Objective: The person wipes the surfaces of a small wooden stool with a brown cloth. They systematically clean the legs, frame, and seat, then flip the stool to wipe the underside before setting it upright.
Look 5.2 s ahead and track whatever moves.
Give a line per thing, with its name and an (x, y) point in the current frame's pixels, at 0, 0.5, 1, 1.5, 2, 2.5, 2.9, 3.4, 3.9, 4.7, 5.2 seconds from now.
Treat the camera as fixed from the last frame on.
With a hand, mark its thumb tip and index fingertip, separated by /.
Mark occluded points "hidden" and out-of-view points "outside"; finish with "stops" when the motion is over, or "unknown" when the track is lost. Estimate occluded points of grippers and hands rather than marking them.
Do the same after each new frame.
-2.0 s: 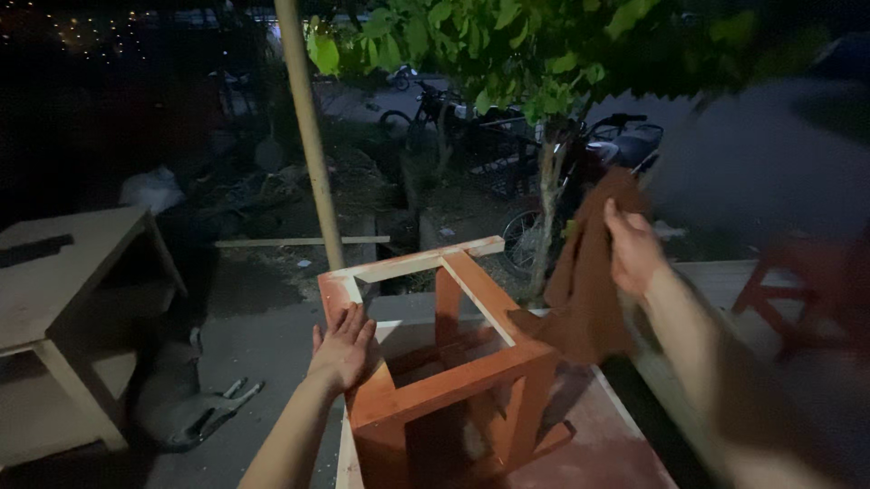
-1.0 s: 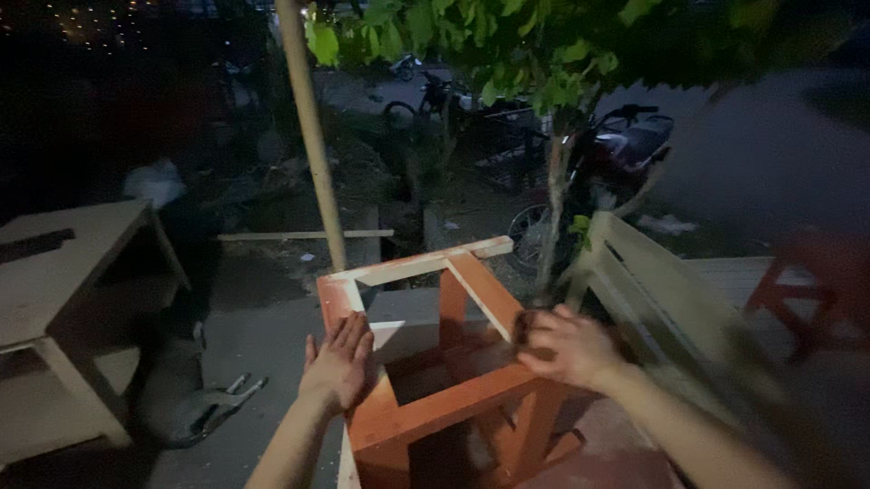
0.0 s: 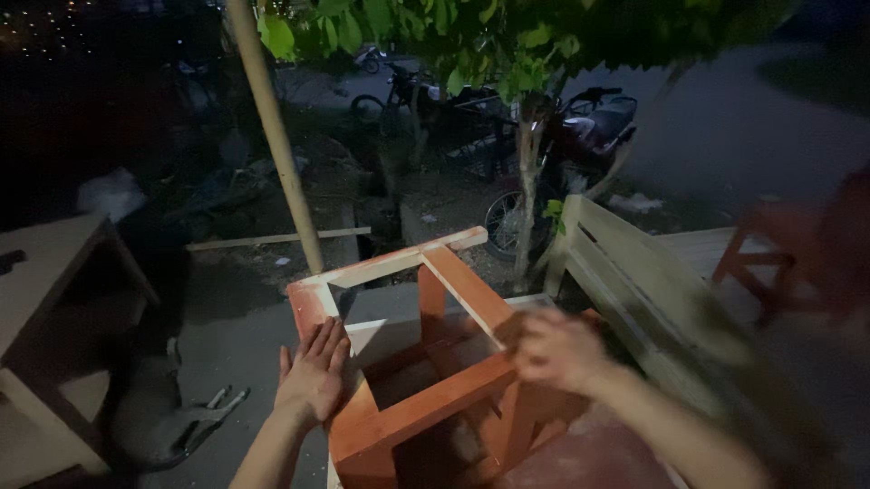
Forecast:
brown cloth: (519, 334) (644, 288) (490, 313) (481, 294) (429, 251) (494, 326) (481, 312) (424, 255) (401, 220) (364, 320) (353, 296)
left hand: (345, 347)/(336, 321) (347, 343)/(336, 316) (350, 333)/(337, 311) (349, 319)/(331, 291) (337, 331)/(320, 300) (332, 324)/(318, 295) (338, 325)/(322, 296) (335, 330)/(320, 300) (323, 320)/(302, 301) (338, 315)/(320, 297) (341, 313)/(324, 294)
right hand: (528, 363)/(534, 358) (625, 234)/(633, 240) (496, 319)/(498, 297) (479, 311)/(483, 295) (427, 264)/(430, 251) (504, 353)/(499, 336) (487, 334)/(488, 318) (424, 268)/(428, 254) (399, 156)/(408, 149) (344, 333)/(347, 328) (343, 299)/(343, 294)

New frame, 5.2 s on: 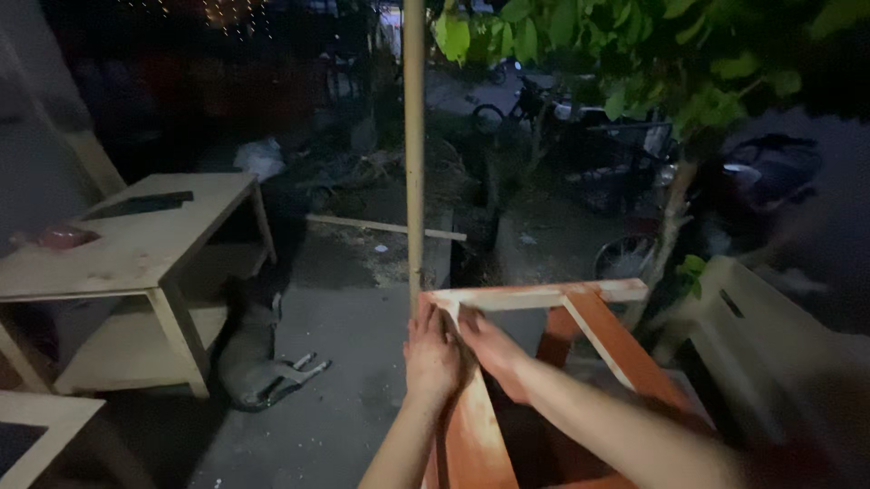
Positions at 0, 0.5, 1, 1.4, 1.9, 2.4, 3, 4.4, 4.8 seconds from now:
brown cloth: (468, 321) (474, 320) (464, 320) (455, 320) (456, 320) (468, 327) (515, 434) (470, 316) (497, 388)
left hand: (451, 334)/(437, 308) (454, 336)/(439, 311) (447, 338)/(433, 309) (433, 337)/(423, 310) (441, 339)/(428, 311) (463, 335)/(445, 307) (452, 323)/(439, 299) stops
right hand: (459, 323)/(457, 314) (457, 305)/(466, 310) (441, 303)/(438, 314) (435, 286)/(440, 305) (439, 285)/(418, 312) (465, 320)/(462, 331) (499, 407)/(488, 446) (461, 309)/(455, 315) (478, 367)/(469, 392)

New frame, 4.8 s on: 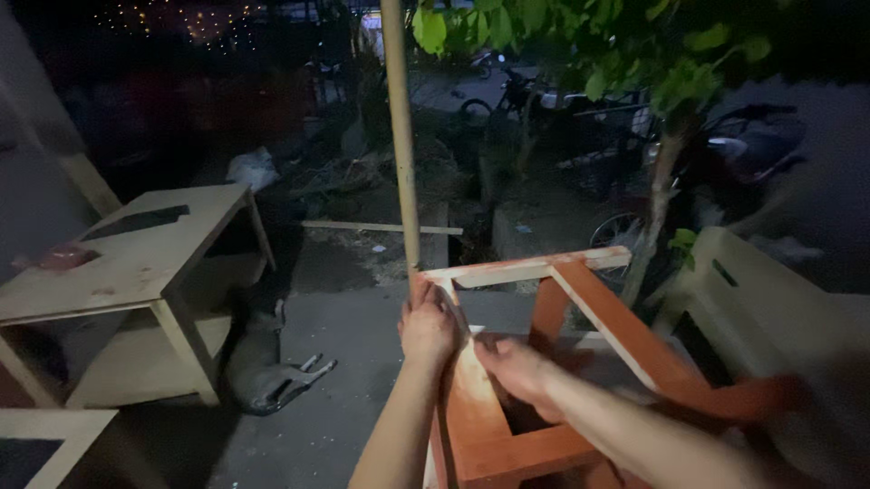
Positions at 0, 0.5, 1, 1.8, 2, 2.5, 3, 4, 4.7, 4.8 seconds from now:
brown cloth: (495, 361) (508, 395) (476, 319) (510, 324) (552, 332) (488, 299) (552, 323) (524, 319) (552, 324) (558, 331)
left hand: (448, 307)/(436, 285) (447, 311)/(434, 288) (453, 311)/(439, 289) (457, 318)/(441, 291) stops
right hand: (475, 343)/(469, 367) (488, 373)/(479, 398) (465, 305)/(467, 321) (517, 256)/(507, 279) (544, 254)/(541, 273) (479, 264)/(480, 279) (515, 255)/(522, 265) (490, 256)/(496, 270) (545, 255)/(547, 271) (545, 253)/(549, 268)

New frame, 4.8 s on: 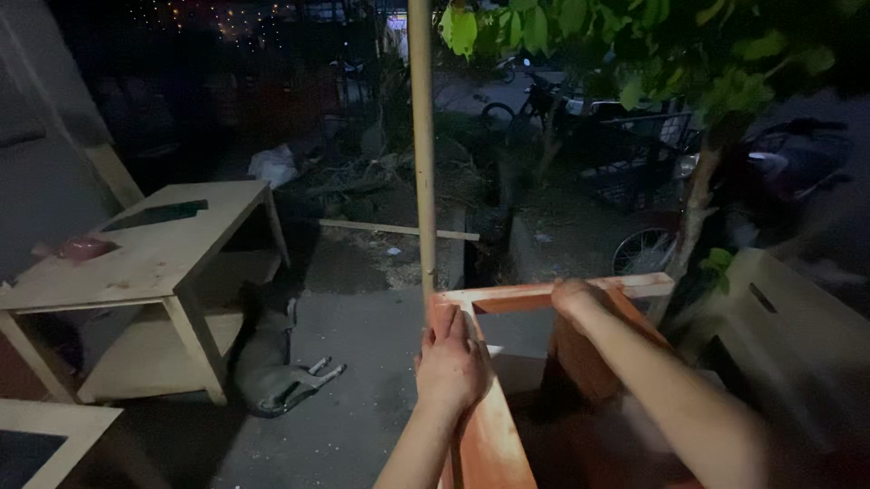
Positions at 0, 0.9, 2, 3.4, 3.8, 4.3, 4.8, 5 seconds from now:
brown cloth: (576, 356) (554, 349) (500, 341) (570, 426) (558, 410) (541, 352) (538, 335) (523, 380)
left hand: (475, 343)/(457, 310) (475, 343)/(460, 310) (469, 333)/(456, 305) (542, 406)/(545, 377) (565, 358)/(572, 374) (544, 311)/(556, 318) (565, 324)/(568, 324) (523, 331)/(537, 347)
right hand: (566, 272)/(570, 288) (551, 272)/(547, 292) (484, 324)/(490, 347) (562, 377)/(574, 378) (630, 273)/(621, 280) (605, 295)/(578, 314) (612, 298)/(594, 311) (616, 296)/(584, 315)

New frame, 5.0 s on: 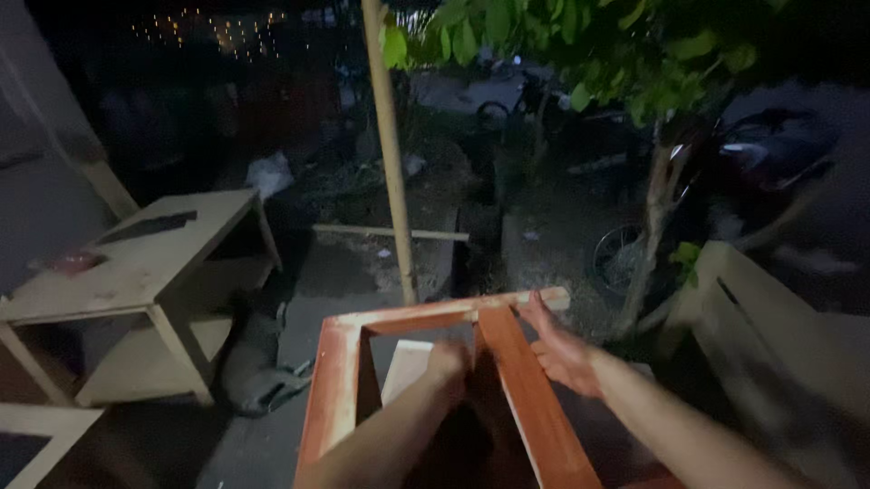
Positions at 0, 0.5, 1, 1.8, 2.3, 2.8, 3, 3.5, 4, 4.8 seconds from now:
brown cloth: (469, 378) (487, 332) (485, 354) (486, 353) (486, 379) (501, 446) (499, 458) (490, 419) (482, 350) (401, 361)
left hand: (469, 330)/(485, 345) (495, 284)/(498, 296) (490, 304)/(485, 315) (490, 325)/(484, 327) (480, 329)/(485, 344) (507, 393)/(521, 421) (512, 407)/(528, 432) (501, 365)/(525, 373) (474, 296)/(484, 304) (404, 291)/(404, 305)
right hand: (538, 295)/(523, 313) (542, 295)/(540, 306) (530, 298)/(522, 315) (536, 300)/(523, 310) (535, 301)/(523, 305) (520, 287)/(510, 290) (517, 284)/(489, 290) (516, 295)/(511, 294) (524, 311)/(521, 312) (535, 298)/(527, 298)

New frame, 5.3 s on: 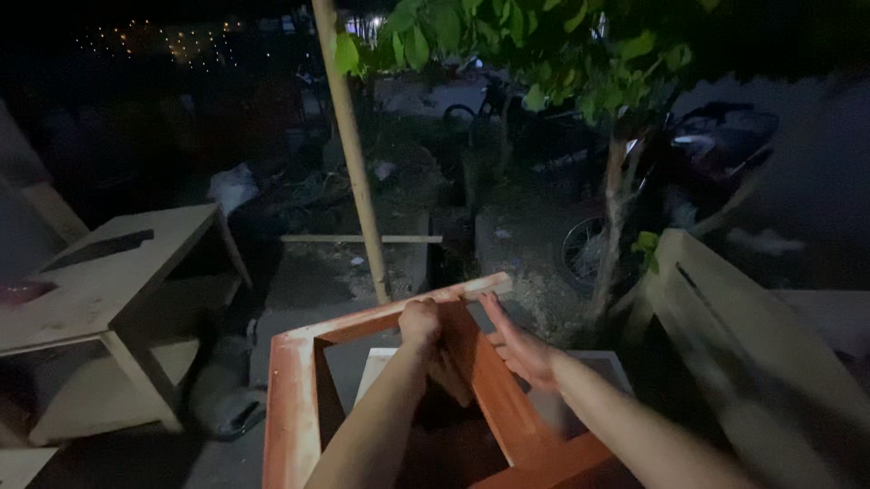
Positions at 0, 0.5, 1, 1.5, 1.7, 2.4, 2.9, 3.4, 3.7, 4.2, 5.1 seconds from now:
brown cloth: (443, 361) (445, 417) (453, 444) (468, 438) (468, 440) (429, 343) (391, 290) (358, 360) (335, 413) (337, 346) (345, 483)
left hand: (432, 293)/(432, 303) (454, 364)/(464, 370) (467, 381)/(465, 400) (487, 391)/(493, 390) (492, 406)/(504, 400) (357, 277)/(379, 282) (340, 306)/(374, 301) (314, 351)/(325, 328) (274, 391)/(273, 385) (320, 410)/(297, 390) (314, 402)/(287, 375)
right hand: (496, 300)/(489, 298) (475, 293)/(461, 297) (471, 292)/(463, 300) (489, 287)/(466, 309) (487, 288)/(469, 305) (446, 348)/(460, 321) (428, 284)/(429, 231) (352, 386)/(364, 321) (341, 438)/(334, 367) (331, 350)/(337, 313) outside/(340, 473)

